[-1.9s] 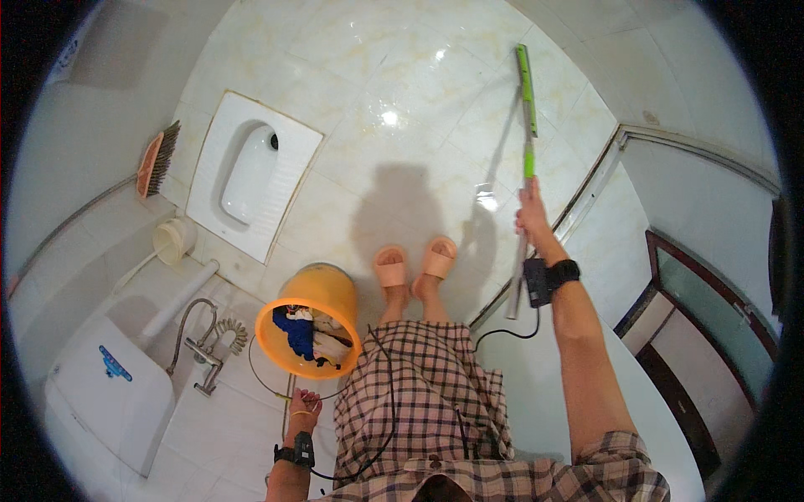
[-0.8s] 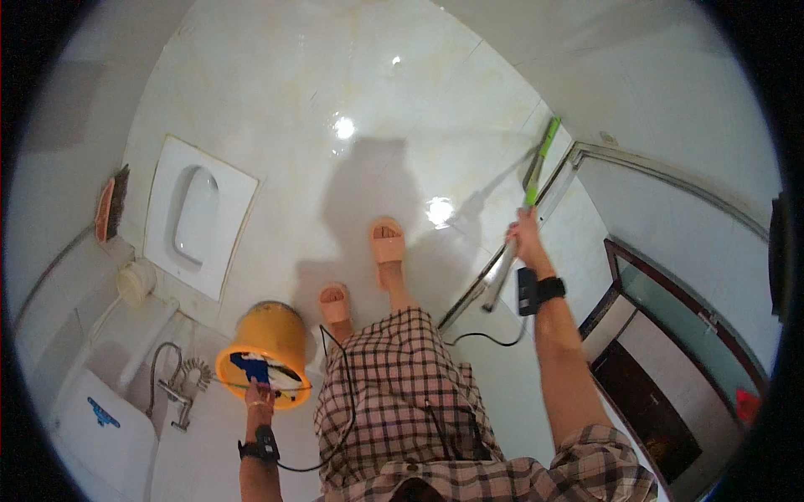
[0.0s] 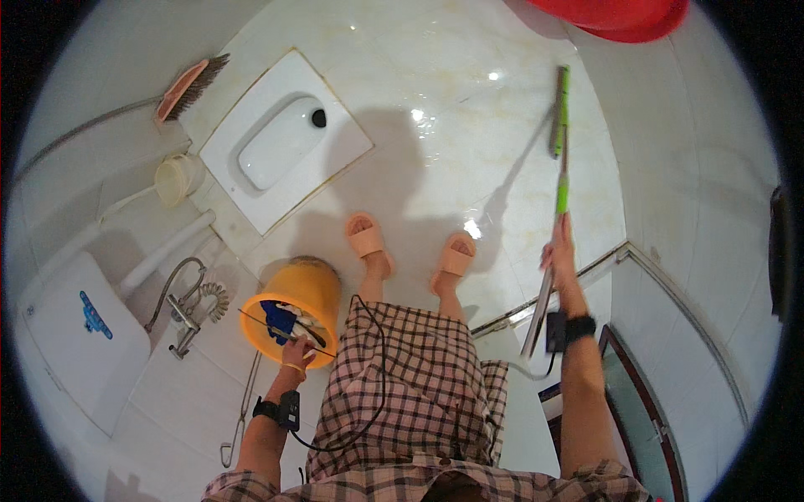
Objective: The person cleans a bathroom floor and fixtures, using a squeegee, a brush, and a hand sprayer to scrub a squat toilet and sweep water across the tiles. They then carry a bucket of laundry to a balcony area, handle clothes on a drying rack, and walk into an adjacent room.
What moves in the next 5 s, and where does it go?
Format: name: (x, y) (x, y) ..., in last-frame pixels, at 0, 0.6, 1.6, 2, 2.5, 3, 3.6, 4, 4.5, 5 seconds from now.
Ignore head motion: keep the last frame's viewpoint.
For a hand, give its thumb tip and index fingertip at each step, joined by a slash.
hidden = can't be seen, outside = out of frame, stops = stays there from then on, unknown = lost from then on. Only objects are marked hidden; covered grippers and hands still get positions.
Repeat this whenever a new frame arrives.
green floor squeegee with metal handle: (563, 188) (372, 214) (461, 13) (415, 28) (297, 60) (253, 214) (336, 282) (414, 298) (277, 219) (535, 299)
left hand: (303, 336)/(303, 339) (299, 356)/(304, 361) (309, 354)/(315, 359) (317, 357)/(323, 361) (326, 349)/(334, 353) (312, 342)/(320, 346) (512, 297)/(521, 295) (578, 289)/(584, 281) (556, 284)/(561, 272) (620, 268)/(626, 256)
right hand: (551, 230)/(561, 217) (415, 292)/(420, 267) (505, 76)/(512, 56) (462, 76)/(465, 45) (365, 75)/(349, 50) (264, 205)/(275, 182) (335, 280)/(344, 255) (413, 288)/(414, 278) (271, 203)/(268, 187) (535, 293)/(535, 282)

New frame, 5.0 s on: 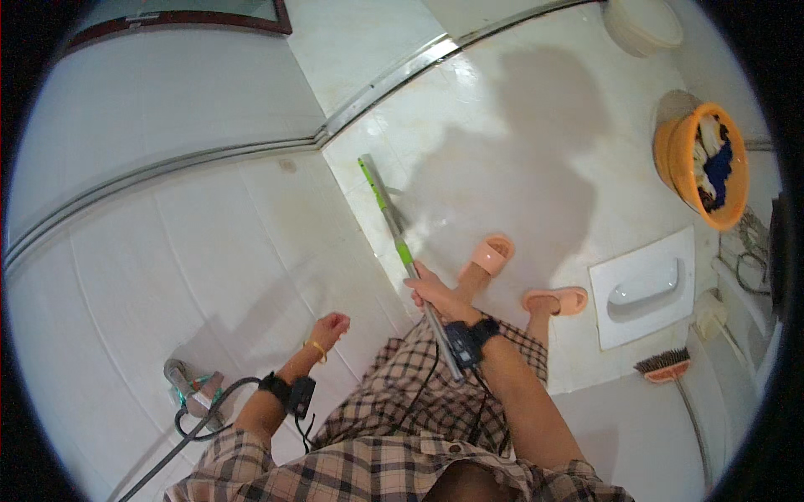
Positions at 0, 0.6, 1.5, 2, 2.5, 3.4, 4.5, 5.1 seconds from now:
green floor squeegee with metal handle: (401, 245) (491, 208) (619, 302) (494, 190) (630, 374) (624, 416) (564, 390) (546, 393)
left hand: (347, 320)/(346, 323) (365, 325)/(368, 325) (384, 302)/(385, 305) (361, 305)/(361, 306) (412, 307)/(413, 305) (413, 300)/(412, 298) unknown
right hand: (410, 280)/(411, 264) (503, 261)/(505, 243) (607, 341)/(613, 329) (502, 243)/(503, 228) (609, 406)/(616, 397) (591, 451)/(602, 443) (530, 403)/(531, 399) (525, 394)/(522, 393)

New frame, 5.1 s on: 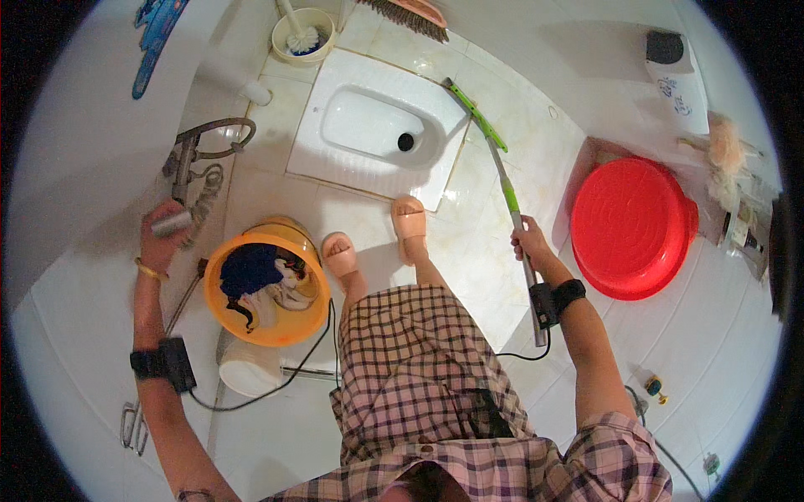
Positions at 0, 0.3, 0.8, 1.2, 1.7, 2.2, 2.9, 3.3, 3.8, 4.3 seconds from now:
green floor squeegee with metal handle: (506, 188) (511, 167) (487, 192) (510, 162) (507, 183) (489, 216) (486, 293) (469, 211) (420, 180) (438, 207)
metal hand sprayer with coiled hose: (172, 223) (313, 186) (316, 126) (310, 131) (307, 147) (294, 137) (322, 178) (326, 171) (319, 236) (279, 210)
left hand: (190, 229)/(179, 215) (320, 198)/(306, 185) (318, 138)/(301, 140) (309, 145)/(292, 146) (308, 160)/(292, 159) (299, 150)/(282, 156) (321, 187)/(305, 186) (323, 180)/(306, 175) (321, 239)/(314, 227) (282, 210)/(269, 204)
right hand: (512, 232)/(518, 216) (521, 204)/(528, 186) (505, 239)/(510, 212) (515, 214)/(522, 191) (522, 236)/(529, 210) (519, 269)/(520, 241) (510, 352)/(515, 327) (481, 269)/(489, 244) (426, 202)/(420, 204) (452, 238)/(449, 245)

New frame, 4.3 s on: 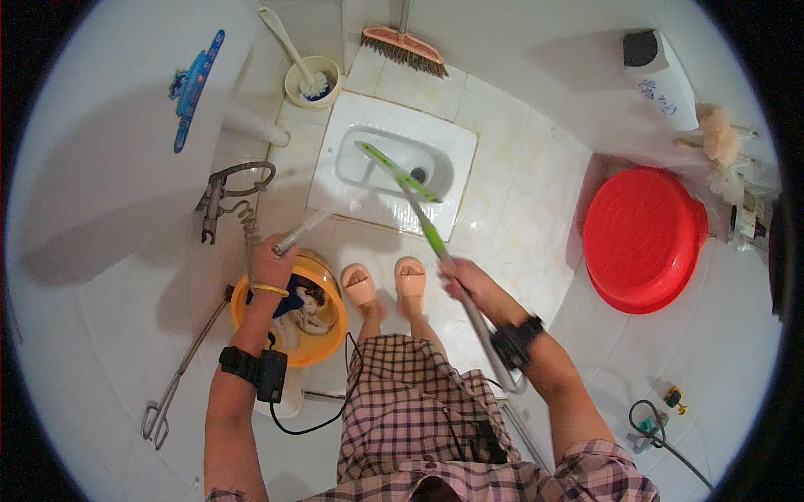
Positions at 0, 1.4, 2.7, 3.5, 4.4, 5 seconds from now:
green floor squeegee with metal handle: (431, 235) (529, 301) (444, 286) (467, 288) (505, 197) (453, 197)
metal hand sprayer with coiled hose: (286, 242) (213, 265) (131, 269) (162, 249) (170, 232) (170, 232)
left hand: (290, 244)/(279, 238) (210, 276)/(204, 270) (193, 268)/(186, 259) (188, 257)/(186, 249) (226, 314)/(213, 304) (491, 286)/(480, 261)
right hand: (446, 263)/(445, 270) (524, 311)/(524, 313) (441, 309)/(438, 321) (476, 327)/(474, 316) (508, 225)/(515, 210) (463, 227)/(453, 227)

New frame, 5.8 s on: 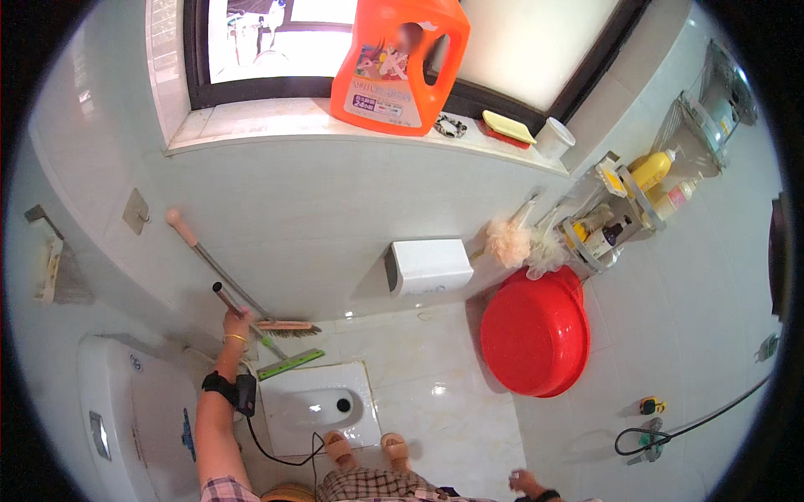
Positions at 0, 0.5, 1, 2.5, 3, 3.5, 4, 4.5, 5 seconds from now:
green floor squeegee with metal handle: (264, 338) (242, 331) (266, 316) stops
left hand: (249, 311)/(243, 309) (237, 306)/(231, 305) (207, 176)/(207, 197) unknown
right hand: (506, 479)/(509, 475) (497, 459)/(499, 447) (560, 333)/(558, 321) outside outside outside outside stops

